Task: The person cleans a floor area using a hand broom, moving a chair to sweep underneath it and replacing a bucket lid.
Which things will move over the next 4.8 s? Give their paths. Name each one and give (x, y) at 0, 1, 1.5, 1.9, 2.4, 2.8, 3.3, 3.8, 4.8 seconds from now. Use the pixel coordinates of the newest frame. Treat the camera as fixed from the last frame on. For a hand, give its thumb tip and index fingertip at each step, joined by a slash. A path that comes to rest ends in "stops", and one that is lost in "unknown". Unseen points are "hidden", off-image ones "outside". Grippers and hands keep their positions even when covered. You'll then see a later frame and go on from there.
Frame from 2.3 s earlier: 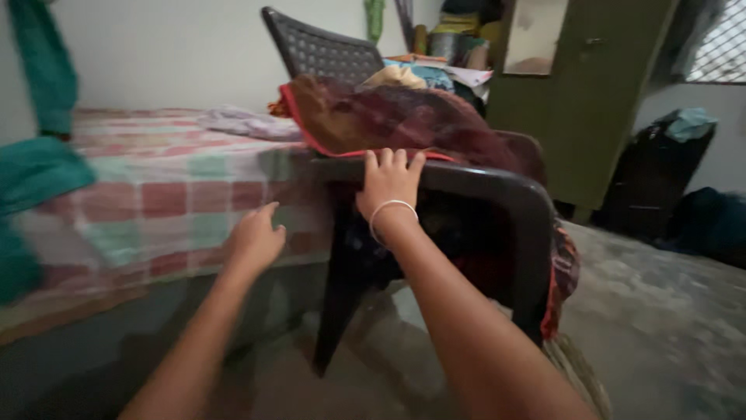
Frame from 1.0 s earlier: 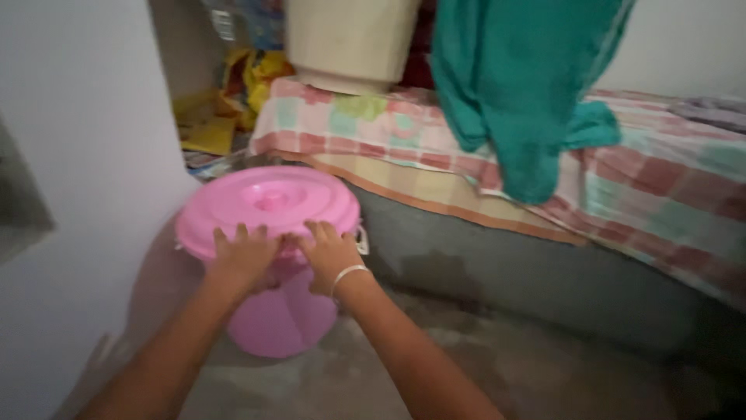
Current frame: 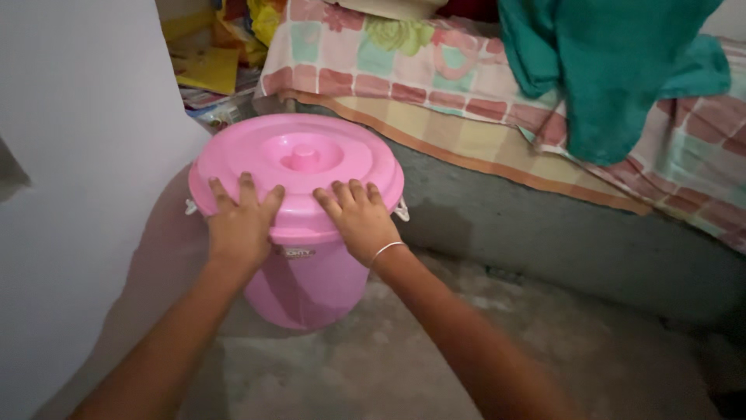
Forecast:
pink plastic bucket with lid: (300, 216) (598, 280) (664, 286) (643, 288) (666, 304) stops
left hand: (270, 239)/(280, 188) (582, 277)/(602, 254) (677, 310)/(703, 271) outside/(721, 299) outside outside outside outside outside
right hand: (348, 218)/(321, 189) (692, 315)/(674, 273) (745, 361)/outside (726, 367)/outside outside outside outside outside outside

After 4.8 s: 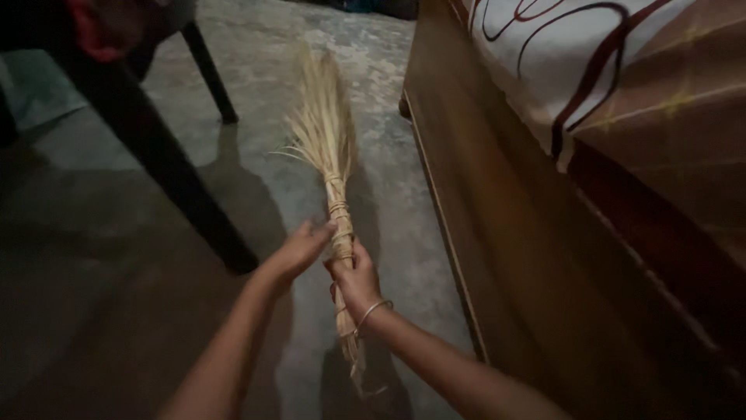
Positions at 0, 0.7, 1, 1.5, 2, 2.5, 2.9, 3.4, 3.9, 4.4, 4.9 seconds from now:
straw hand broom: (335, 192) outside hidden hidden hidden hidden hidden hidden hidden hidden hidden
left hand: (333, 221)/(318, 215) (118, 331)/(107, 295) outside unknown
right hand: (328, 256)/(333, 240) outside/(103, 331) outside unknown

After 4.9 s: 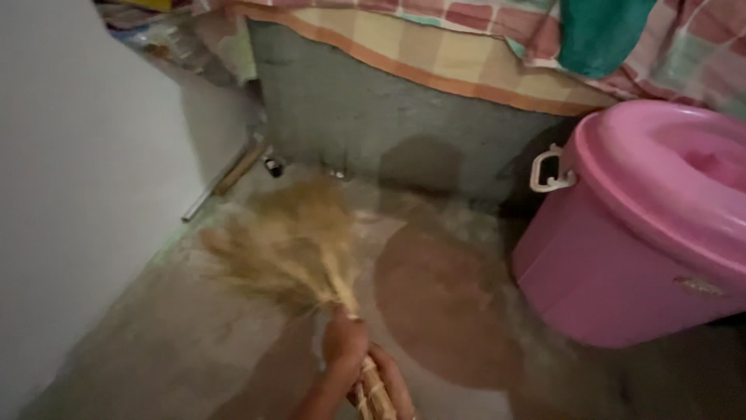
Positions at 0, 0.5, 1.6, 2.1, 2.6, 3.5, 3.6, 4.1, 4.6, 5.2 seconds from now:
pink plastic bucket with lid: (635, 219) (635, 219) (635, 219) (635, 219) (635, 219) (635, 219) (635, 219) (635, 219) (635, 219) (595, 224)
straw hand broom: (321, 280) (402, 235) (380, 298) (343, 298) (431, 380) outside outside outside stops
left hand: (355, 316)/(329, 301) (402, 238)/(404, 255) (391, 345)/(395, 318) (358, 347)/(364, 327) (425, 419)/(435, 383) outside outside outside (575, 233)/(541, 209) (570, 219)/(559, 216)
right hand: (368, 331)/(352, 337) (396, 239)/(379, 237) (376, 349)/(375, 338) (339, 354)/(338, 343) outside/(414, 404) outside outside outside (620, 268)/(658, 213) (636, 267)/(659, 233)

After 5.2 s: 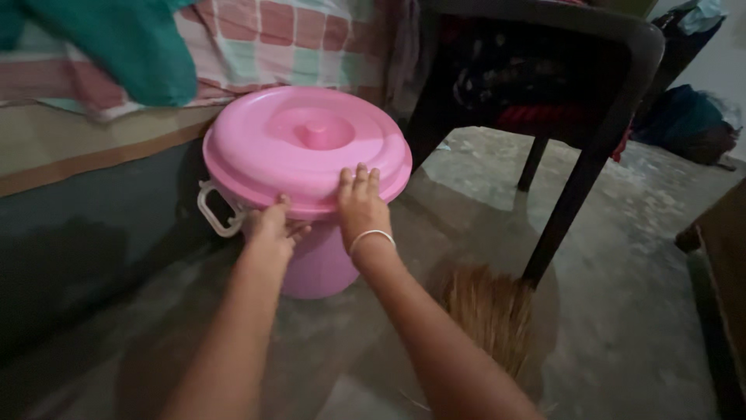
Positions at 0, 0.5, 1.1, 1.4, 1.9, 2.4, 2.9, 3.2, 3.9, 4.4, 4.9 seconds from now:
pink plastic bucket with lid: (308, 187) (286, 209) (74, 297) outside outside outside outside stops
straw hand broom: (490, 333) (490, 333) (490, 333) (490, 333) (490, 333) (490, 333) (490, 333) (490, 333) (457, 343) (204, 379) (329, 309)
left hand: (288, 196)/(278, 197) (243, 216)/(237, 221) outside outside outside unknown
right hand: (356, 203)/(349, 167) (321, 224)/(314, 186) outside outside unknown

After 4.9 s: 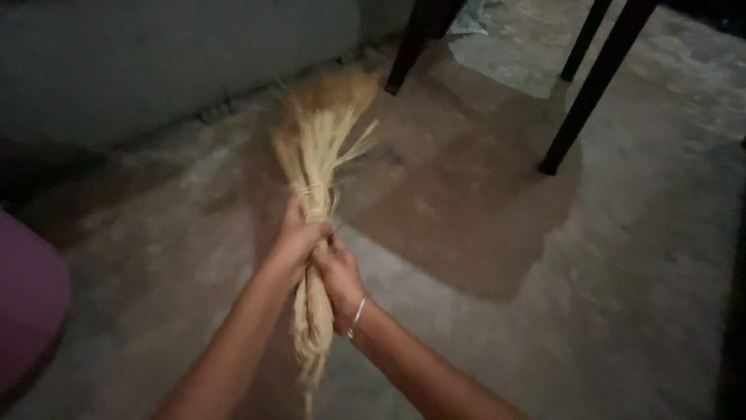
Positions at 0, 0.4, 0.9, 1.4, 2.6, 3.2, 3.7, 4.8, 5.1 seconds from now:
straw hand broom: (315, 192) (300, 202) (276, 162) (414, 198) (421, 252) (418, 240) (526, 269) (583, 284) (632, 285)
left hand: (327, 231)/(313, 195) (338, 243)/(336, 239) (314, 205)/(310, 202) (407, 227)/(411, 223) (473, 313)/(453, 303) (440, 292)/(418, 272) (508, 301)/(502, 281) (628, 370)/(590, 326) (678, 357)/(641, 313)
right hand: (314, 245)/(307, 240) (347, 258)/(335, 253) (323, 212)/(311, 209) (393, 233)/(390, 223) (480, 336)/(462, 323) (451, 314)/(442, 297) (492, 323)/(495, 306) (615, 393)/(606, 376) (652, 375)/(643, 360)

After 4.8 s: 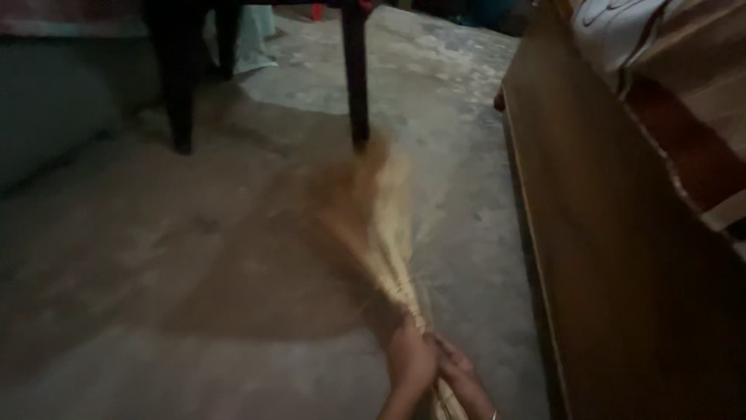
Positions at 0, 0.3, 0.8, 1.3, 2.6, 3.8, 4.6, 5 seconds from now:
straw hand broom: (388, 268) (427, 248) (404, 209) (429, 226) (437, 185) (453, 23) stops
left hand: (430, 330)/(399, 304) (460, 300)/(434, 273) (429, 252)/(412, 233) (409, 261)/(404, 273) (369, 205)/(364, 190) outside unknown
right hand: (440, 346)/(435, 333) (459, 317)/(454, 307) (433, 262)/(429, 259) (365, 257)/(403, 261) (423, 225)/(445, 203) outside unknown

